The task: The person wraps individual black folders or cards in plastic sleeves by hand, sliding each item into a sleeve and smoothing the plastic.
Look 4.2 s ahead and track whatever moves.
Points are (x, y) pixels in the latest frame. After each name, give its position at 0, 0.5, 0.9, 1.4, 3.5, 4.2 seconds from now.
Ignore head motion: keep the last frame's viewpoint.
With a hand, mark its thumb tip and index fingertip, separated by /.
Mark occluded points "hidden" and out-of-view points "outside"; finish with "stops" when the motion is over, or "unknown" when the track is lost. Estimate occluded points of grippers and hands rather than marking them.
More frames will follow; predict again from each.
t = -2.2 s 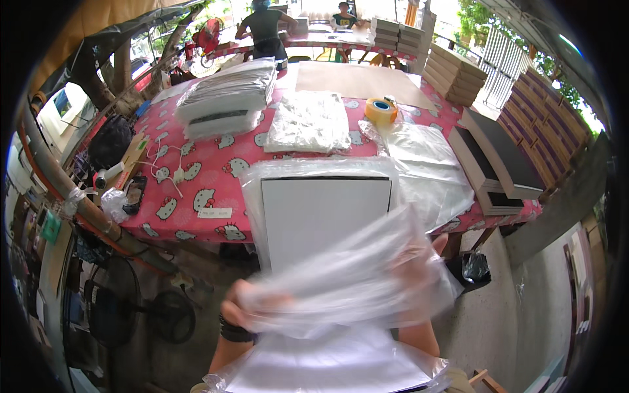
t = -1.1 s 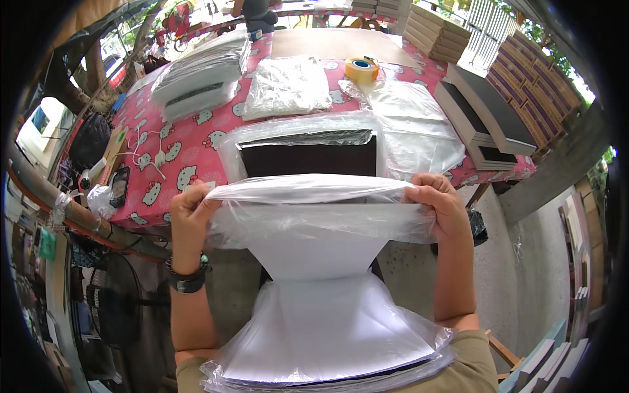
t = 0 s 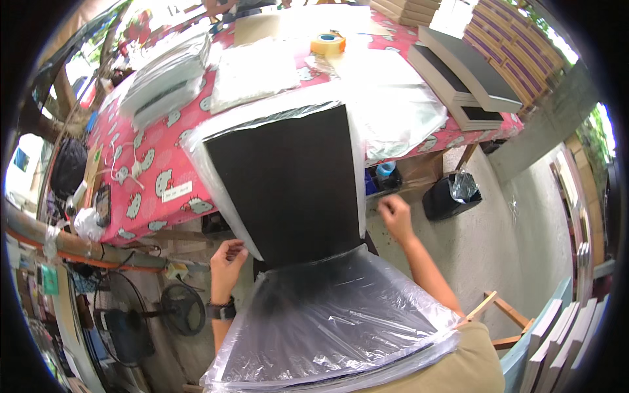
open book of black and white pages: (313, 255) (311, 250) (313, 248) (310, 247) (310, 245) (291, 247)
clear plastic sleeve: (393, 101) (398, 94) (404, 89) (402, 92) (419, 96) (355, 179)
left hand: (251, 256)/(250, 246) (285, 278)/(286, 273) (285, 273)/(281, 266) (284, 272)/(280, 265) (284, 269)/(280, 260) (279, 199)/(274, 163)
right hand: (383, 204)/(383, 201) (382, 156)/(385, 147) (412, 84)/(414, 89) (372, 124)/(372, 123) (410, 79)/(410, 78) (295, 186)/(305, 179)

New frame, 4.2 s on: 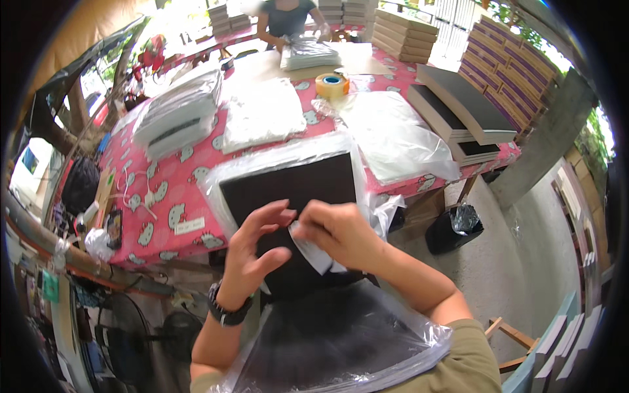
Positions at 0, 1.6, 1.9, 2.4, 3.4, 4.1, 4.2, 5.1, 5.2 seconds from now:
clear plastic sleeve: (349, 236) (251, 298) (267, 282) (263, 275) (275, 271) (244, 253) (242, 236) (286, 256) (295, 261)
left hand: (287, 245)/(282, 213) (298, 276)/(288, 275) (279, 287)/(274, 278) (272, 301)/(275, 274) (187, 267)/(205, 242) (230, 226)/(226, 208) (236, 213)/(224, 193) (247, 282)/(252, 275) (254, 290)/(257, 283)
right hand: (301, 233)/(310, 227) (316, 215)/(312, 234) (363, 185)/(360, 209) (301, 283)/(306, 276) (365, 253)/(350, 254) (361, 179)/(351, 162) (357, 170)/(351, 150) (382, 238)/(374, 231) (387, 248)/(381, 243)

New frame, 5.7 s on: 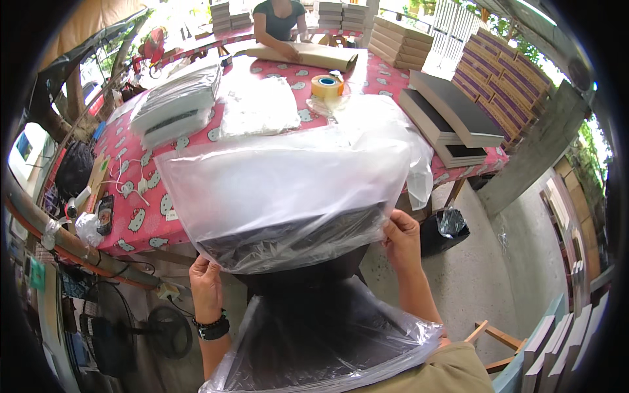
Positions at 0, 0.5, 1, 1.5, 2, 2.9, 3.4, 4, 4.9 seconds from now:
open book of black and white pages: (305, 275) (311, 287) (305, 277) (305, 277) (305, 277) (304, 274) (302, 284) (303, 285) (296, 274)
clear plastic sleeve: (290, 201) (329, 334) (324, 329) (324, 329) (324, 329) (324, 329) (324, 329) hidden hidden
clear plastic sleeve: (398, 138) (398, 138) (396, 150) (344, 231) (298, 262) (263, 260) (224, 295) (256, 298) (249, 235)
left hand: (217, 259)/(219, 251) (254, 300)/(254, 298) (235, 290)/(233, 287) (293, 259)/(291, 245) (289, 246)/(284, 237) (230, 235)/(232, 233) (226, 293)/(230, 292) (251, 298)/(253, 290) (239, 208)/(244, 203)
right hand: (379, 224)/(379, 219) (358, 270)/(359, 268) (402, 191)/(409, 181) (309, 257)/(302, 247) (293, 243)/(287, 234) (374, 157)/(366, 152) (352, 220)/(359, 203) (345, 273)/(347, 269) (286, 250)/(285, 188)

